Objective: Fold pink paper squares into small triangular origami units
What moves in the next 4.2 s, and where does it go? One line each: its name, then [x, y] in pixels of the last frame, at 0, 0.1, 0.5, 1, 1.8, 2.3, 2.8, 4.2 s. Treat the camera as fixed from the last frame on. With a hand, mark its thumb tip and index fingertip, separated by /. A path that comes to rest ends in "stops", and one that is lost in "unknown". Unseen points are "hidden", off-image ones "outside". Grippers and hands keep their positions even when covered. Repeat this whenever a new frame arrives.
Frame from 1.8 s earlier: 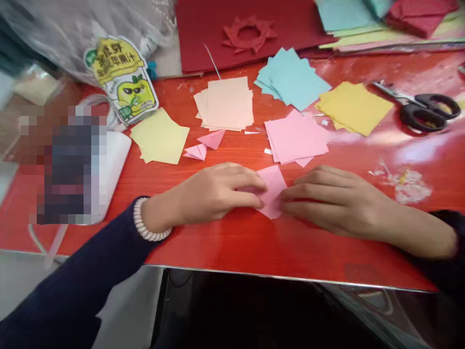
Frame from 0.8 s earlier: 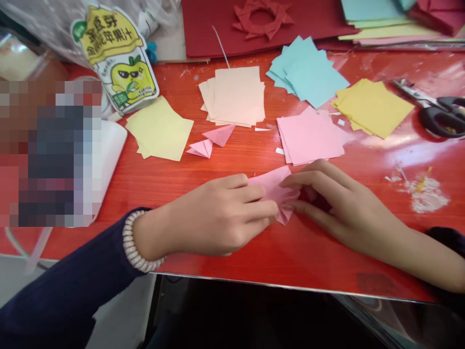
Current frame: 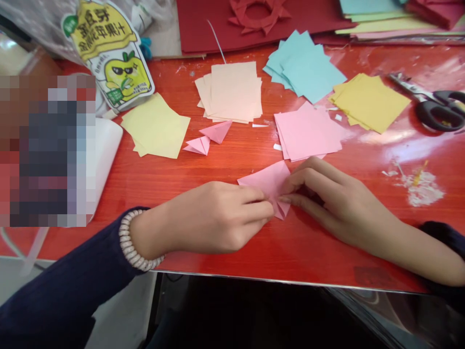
pink origami paper: [271, 187] [271, 187] [271, 187] [271, 184] [272, 185] [282, 184] [275, 191] [271, 208]
left hand: [263, 222]/[264, 223] [263, 222]/[264, 223] [265, 222]/[271, 219] [265, 222]/[281, 213] [266, 224]/[278, 218] [257, 205]/[268, 204] [238, 191]/[254, 203] [269, 194]/[263, 190]
right hand: [293, 191]/[289, 196] [291, 190]/[291, 197] [291, 190]/[290, 198] [294, 189]/[290, 196] [315, 218]/[288, 204] [327, 222]/[304, 213] [313, 227]/[290, 210] [293, 214]/[274, 201]

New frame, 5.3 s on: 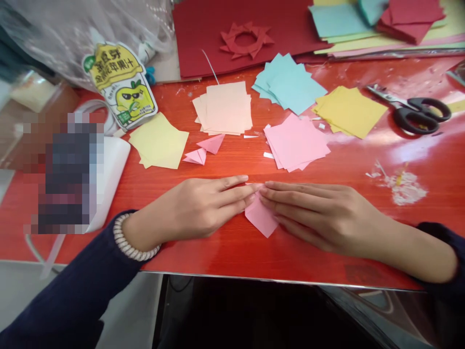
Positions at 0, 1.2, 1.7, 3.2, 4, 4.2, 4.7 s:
pink origami paper: [262, 208] [261, 209] [261, 207] [270, 193] [267, 190] stops
left hand: [231, 210]/[253, 203] [243, 217]/[245, 206] [252, 245]/[244, 243] [240, 201]/[263, 197] [225, 205]/[256, 210] [221, 205]/[257, 210] [220, 206]/[255, 213]
right hand: [287, 219]/[267, 202] [278, 223]/[258, 204] [281, 220]/[260, 205] [292, 219]/[273, 209] [285, 202]/[276, 204] [281, 198]/[274, 203] [277, 191]/[277, 196]

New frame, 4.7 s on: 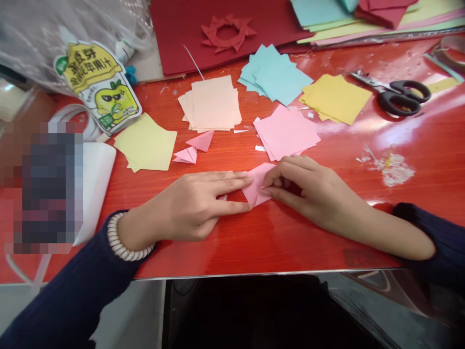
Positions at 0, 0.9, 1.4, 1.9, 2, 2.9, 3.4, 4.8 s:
pink origami paper: [258, 185] [258, 183] [260, 184] [261, 185] [258, 186] [251, 209] [251, 208] [246, 206]
left hand: [215, 205]/[250, 208] [218, 202]/[262, 200] [221, 207]/[255, 204] [214, 202]/[250, 206] [212, 196]/[245, 204] [238, 201]/[239, 198] [243, 228]/[228, 214] [248, 192]/[250, 181]
right hand: [270, 185]/[271, 189] [267, 184]/[272, 190] [271, 181]/[277, 178] [276, 191]/[268, 180] [278, 193]/[269, 187] [284, 218]/[261, 208] [278, 223]/[266, 218] [262, 198]/[261, 208]

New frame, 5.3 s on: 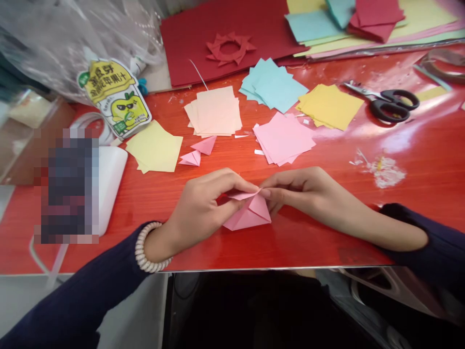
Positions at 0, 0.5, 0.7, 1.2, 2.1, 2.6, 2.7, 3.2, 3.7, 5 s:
pink origami paper: [248, 210] [252, 212] [255, 210] [257, 218] [256, 207] [255, 213] [255, 213] [258, 218] [259, 220] [265, 206]
left hand: [246, 197]/[258, 193] [244, 198]/[261, 193] [247, 199]/[264, 190] [263, 199]/[253, 212] [257, 194]/[258, 200] [261, 199]/[249, 211] [261, 201]/[248, 211] [260, 199]/[258, 201] [259, 202]/[261, 203] [250, 189]/[244, 199]
right hand: [261, 196]/[257, 205] [263, 189]/[261, 205] [265, 185]/[263, 199] [262, 191]/[261, 200] [263, 199]/[273, 212] [263, 202]/[278, 216] [262, 203]/[281, 216] [262, 206]/[277, 219] [262, 209]/[266, 222] [263, 199]/[280, 203]

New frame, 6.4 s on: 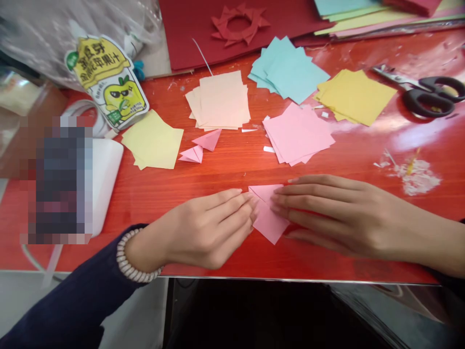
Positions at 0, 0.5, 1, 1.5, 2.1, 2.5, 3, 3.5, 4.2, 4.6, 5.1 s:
pink origami paper: [269, 210] [267, 209] [268, 211] [267, 211] [266, 209] [268, 212] [264, 203] stops
left hand: [243, 231]/[254, 218] [244, 228]/[253, 215] [241, 227]/[254, 216] [245, 211]/[261, 201] [246, 226]/[255, 213] [240, 226]/[254, 219] [247, 227]/[246, 218] [260, 220]/[254, 210] [254, 230]/[260, 215] [253, 229]/[255, 216] [247, 222]/[257, 215]
right hand: [298, 234]/[281, 220] [299, 226]/[280, 222] [293, 232]/[280, 223] [297, 231]/[277, 230] [292, 236]/[275, 222] [303, 236]/[284, 225] [285, 221]/[276, 221] [279, 209]/[275, 214] [289, 209]/[288, 206] [286, 212]/[283, 204] [290, 220]/[276, 214]

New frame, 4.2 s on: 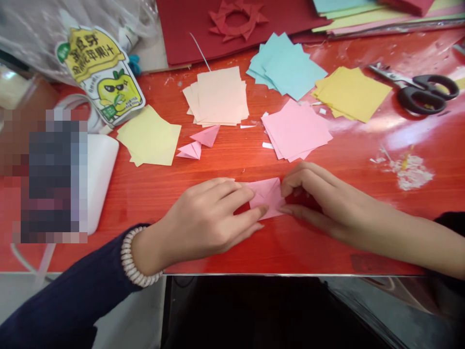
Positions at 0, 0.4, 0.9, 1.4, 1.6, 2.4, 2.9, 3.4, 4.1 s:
pink origami paper: [264, 198] [264, 199] [263, 197] [266, 189] [264, 186] [265, 185] [262, 190] [271, 188] [277, 186]
left hand: [254, 226]/[259, 211] [253, 226]/[254, 212] [246, 218]/[257, 211] [247, 205]/[256, 193] [252, 198]/[255, 193] [261, 183]/[262, 166] [257, 186]/[260, 184] [281, 175]/[276, 184] [282, 176]/[277, 180]
right hand: [288, 204]/[287, 201] [285, 208]/[283, 200] [289, 216]/[275, 210] [293, 206]/[279, 199] [288, 200]/[275, 196] [273, 182]/[270, 167] [273, 189]/[271, 181] [286, 192]/[279, 204] [282, 192]/[279, 202]

